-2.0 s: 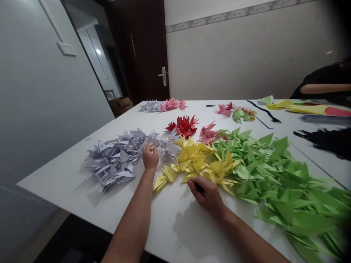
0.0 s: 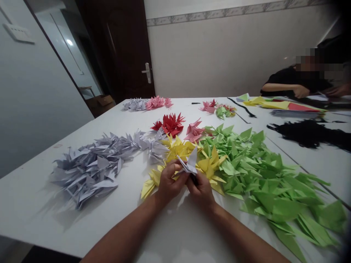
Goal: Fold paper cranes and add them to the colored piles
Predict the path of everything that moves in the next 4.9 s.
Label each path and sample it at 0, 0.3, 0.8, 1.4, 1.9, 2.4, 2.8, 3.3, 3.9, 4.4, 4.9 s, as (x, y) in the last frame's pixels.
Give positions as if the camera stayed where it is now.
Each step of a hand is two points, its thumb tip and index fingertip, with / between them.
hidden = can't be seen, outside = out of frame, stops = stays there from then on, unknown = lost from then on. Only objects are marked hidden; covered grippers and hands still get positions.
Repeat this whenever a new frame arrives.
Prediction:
black thread snips: (194, 178) (193, 174) (200, 173) (199, 174) (199, 175) (202, 173) (201, 173) (200, 175) stops
lavender paper crane: (188, 164) (178, 155) (184, 162) (182, 163) (183, 162) (188, 162) (186, 163) (185, 160) (187, 162) stops
left hand: (187, 172)/(186, 173) (180, 162)/(178, 167) (186, 168)/(183, 168) (185, 167)/(183, 166) (184, 167)/(183, 165) (180, 166)/(183, 165) (184, 172)/(181, 158) (186, 169)/(177, 156) (182, 166)/(179, 158) (182, 166)/(184, 162) (185, 168)/(186, 161)
right hand: (186, 176)/(184, 176) (192, 175)/(190, 168) (193, 170)/(190, 164) (193, 169)/(188, 164) (192, 169)/(188, 166) (194, 171)/(194, 166) (194, 169)/(192, 168) (193, 171)/(195, 170) (191, 170)/(188, 168) (191, 171)/(188, 165) (191, 172)/(189, 169)

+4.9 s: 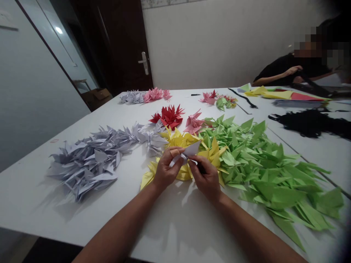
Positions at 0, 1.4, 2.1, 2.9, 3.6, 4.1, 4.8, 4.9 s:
black thread snips: (199, 167) (185, 168) (191, 175) (192, 179) stops
lavender paper crane: (186, 153) (180, 146) (185, 148) (187, 155) (126, 139) hidden hidden hidden
left hand: (184, 160)/(185, 152) (178, 152)/(176, 148) (181, 156)/(180, 152) (182, 160)/(183, 155) (111, 140)/(115, 135) unknown
right hand: (191, 163)/(189, 160) (182, 170)/(175, 161) (187, 157)/(183, 170) (188, 160)/(187, 165) (190, 161)/(183, 162) stops

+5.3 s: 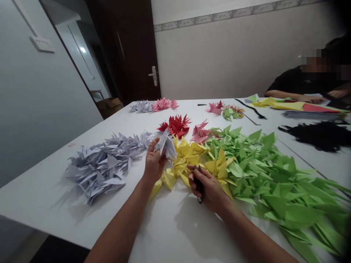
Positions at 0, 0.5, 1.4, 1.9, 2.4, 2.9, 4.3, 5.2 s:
black thread snips: (199, 184) (200, 179) (201, 186) (203, 190) (202, 188) (201, 182) (203, 188) (202, 185)
lavender paper crane: (166, 145) (180, 151) (193, 166) (196, 168) (189, 161) (181, 151) (187, 156) (160, 139)
left hand: (165, 150)/(161, 141) (178, 153)/(173, 152) (189, 162)/(188, 161) (193, 167)/(190, 163) (184, 159)/(181, 153) (182, 160)/(184, 159) (188, 166)/(188, 167) (162, 149)/(161, 150)
right hand: (194, 170)/(188, 168) (203, 167)/(192, 164) (193, 169)/(193, 173) (194, 168)/(195, 176) (195, 170)/(193, 174) (199, 170)/(195, 170) (194, 171)/(193, 170) (196, 172)/(193, 170)

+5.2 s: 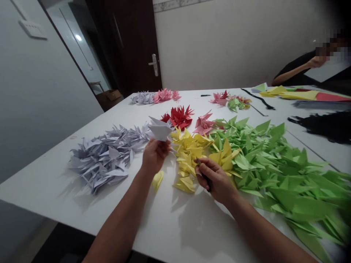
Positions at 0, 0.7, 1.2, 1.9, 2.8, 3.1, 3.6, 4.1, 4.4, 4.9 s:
black thread snips: (205, 178) (202, 211) (201, 210) hidden hidden hidden hidden hidden hidden (234, 137)
lavender paper crane: (161, 130) (157, 139) hidden hidden hidden hidden hidden hidden hidden hidden
lavender paper crane: hidden hidden hidden hidden hidden hidden (175, 133) (161, 124) (160, 99) (181, 125)
left hand: (163, 140)/(163, 142) (154, 142)/(157, 140) (162, 142)/(170, 150) (163, 192)/(162, 186) unknown
right hand: (200, 164)/(196, 162) (183, 207)/(177, 204) (181, 204)/(175, 201) outside unknown

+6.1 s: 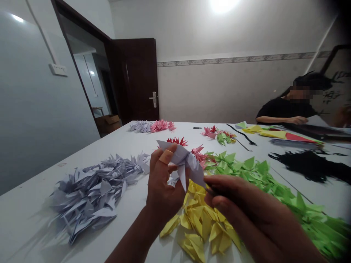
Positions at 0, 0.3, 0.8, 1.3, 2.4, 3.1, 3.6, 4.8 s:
black thread snips: (222, 196) (222, 184) (217, 178) (213, 173) (205, 177) (213, 179) (215, 180) (230, 178)
lavender paper crane: (184, 162) (194, 166) (206, 170) (183, 159) (147, 166) hidden hidden hidden
lavender paper crane: hidden hidden hidden hidden hidden (186, 160) (184, 160) (205, 166)
left hand: (187, 172)/(174, 147) (193, 181)/(184, 152) (193, 179)/(202, 159) (179, 168)/(175, 150) (147, 171)/(149, 163) (179, 156)/(173, 154) (186, 166)/(170, 150) (199, 186)/(209, 193)
right hand: (213, 196)/(201, 179) (207, 180)/(204, 188) (208, 173)/(207, 181) (208, 178)/(205, 173) (201, 184)/(198, 175) (202, 180)/(195, 171) (204, 180)/(196, 171) (215, 180)/(218, 174)

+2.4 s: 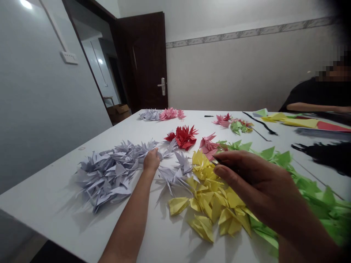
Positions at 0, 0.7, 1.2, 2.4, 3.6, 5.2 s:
black thread snips: (220, 162) (231, 164) (233, 165) (254, 163) (255, 162) hidden
lavender paper crane: hidden (198, 146) (196, 146) (219, 152) (217, 164) (212, 152)
left hand: (157, 156)/(158, 149) (192, 139)/(185, 139) (200, 150)/(183, 132) (214, 170)/(228, 178) (219, 169)/(220, 166) (210, 155)/(204, 151)
right hand: (216, 169)/(212, 160) (218, 164)/(210, 155) (220, 164)/(211, 155) (233, 165)/(239, 158) (229, 164)/(232, 161) unknown

